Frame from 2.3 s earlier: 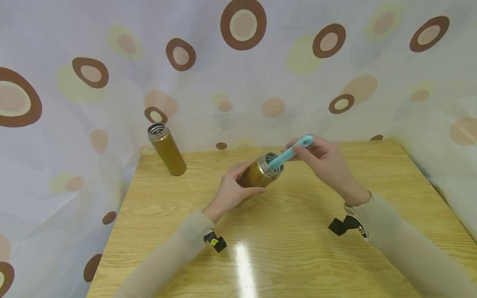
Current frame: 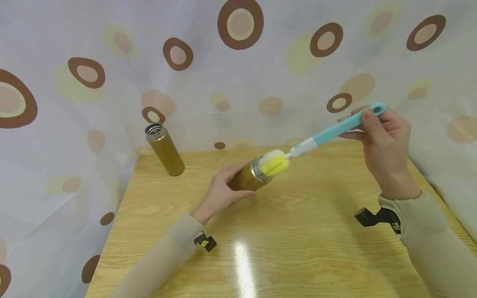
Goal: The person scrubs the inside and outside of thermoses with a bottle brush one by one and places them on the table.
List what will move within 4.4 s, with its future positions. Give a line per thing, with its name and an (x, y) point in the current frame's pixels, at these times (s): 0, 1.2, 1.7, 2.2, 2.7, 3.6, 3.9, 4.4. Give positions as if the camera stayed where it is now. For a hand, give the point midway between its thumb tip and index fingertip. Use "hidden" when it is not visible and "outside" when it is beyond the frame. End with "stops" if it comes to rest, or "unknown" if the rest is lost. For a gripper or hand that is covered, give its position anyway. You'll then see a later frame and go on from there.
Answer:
bottle brush with blue handle and yellow sponge head: (315, 142) (325, 137) (338, 126) (325, 134) (328, 142) (320, 132) (322, 129) (326, 129)
left hand: (259, 176) (254, 175) (249, 171) (248, 170) (248, 169) (257, 177) (258, 178) (253, 173)
right hand: (357, 114) (376, 111) (391, 106) (368, 114) (372, 115) (368, 109) stops

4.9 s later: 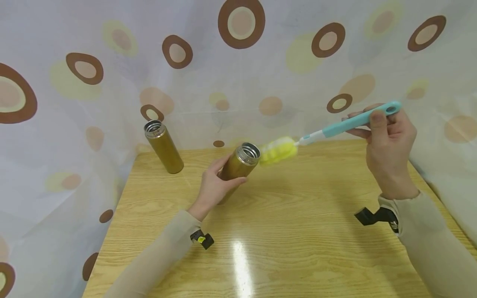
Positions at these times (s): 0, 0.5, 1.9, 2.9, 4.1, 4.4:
gold metal thermos: hidden (239, 168) (233, 169) (225, 167) (242, 184) (233, 172)
bottle brush with blue handle and yellow sponge head: hidden (326, 138) (308, 130) (301, 154) (300, 158) (294, 173)

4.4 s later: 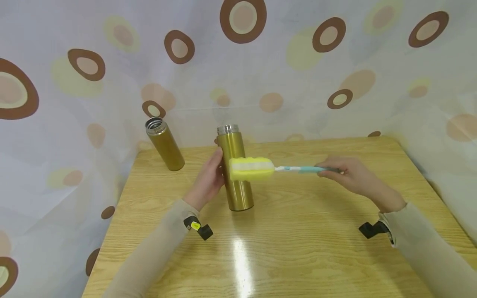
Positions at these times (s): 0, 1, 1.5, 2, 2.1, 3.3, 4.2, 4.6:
gold metal thermos: (235, 168) (239, 172) (242, 169) (230, 156) (230, 157) (238, 160) (241, 165) (244, 168)
bottle brush with blue handle and yellow sponge head: (295, 169) (299, 157) (300, 147) (294, 177) (294, 177) (294, 163) (299, 154) (301, 141)
left hand: (233, 148) (237, 147) (238, 149) (225, 139) (225, 139) (236, 147) (241, 153) (243, 155)
right hand: (319, 172) (323, 161) (324, 157) (318, 175) (318, 175) (320, 164) (323, 157) (326, 150)

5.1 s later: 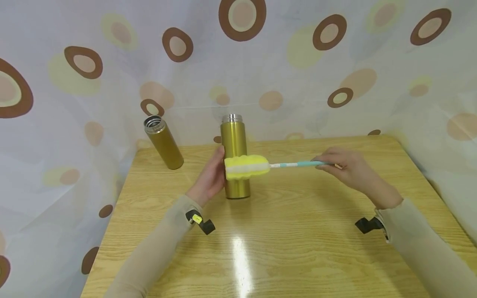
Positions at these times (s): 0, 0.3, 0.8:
bottle brush with blue handle and yellow sponge head: hidden (292, 177) (298, 160)

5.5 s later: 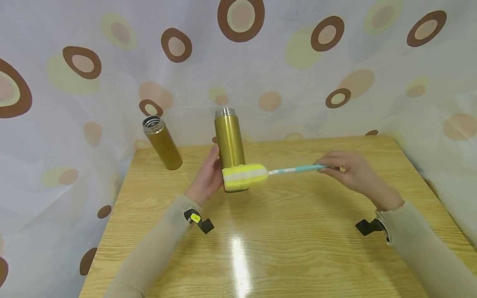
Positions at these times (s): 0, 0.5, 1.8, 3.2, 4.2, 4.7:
gold metal thermos: hidden (234, 153) (233, 152) (244, 165) (234, 156) (240, 165)
bottle brush with blue handle and yellow sponge head: hidden (295, 160) (294, 166) (301, 140) (292, 170) (298, 143)

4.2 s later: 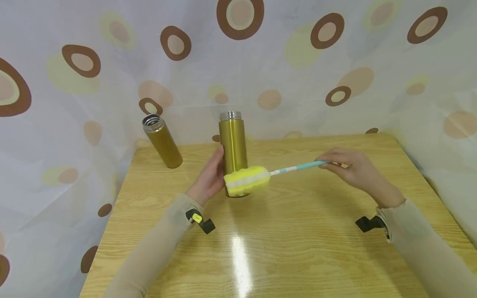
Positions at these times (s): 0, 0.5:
gold metal thermos: (234, 154) (240, 163)
bottle brush with blue handle and yellow sponge head: (292, 168) (298, 141)
right hand: (321, 165) (327, 147)

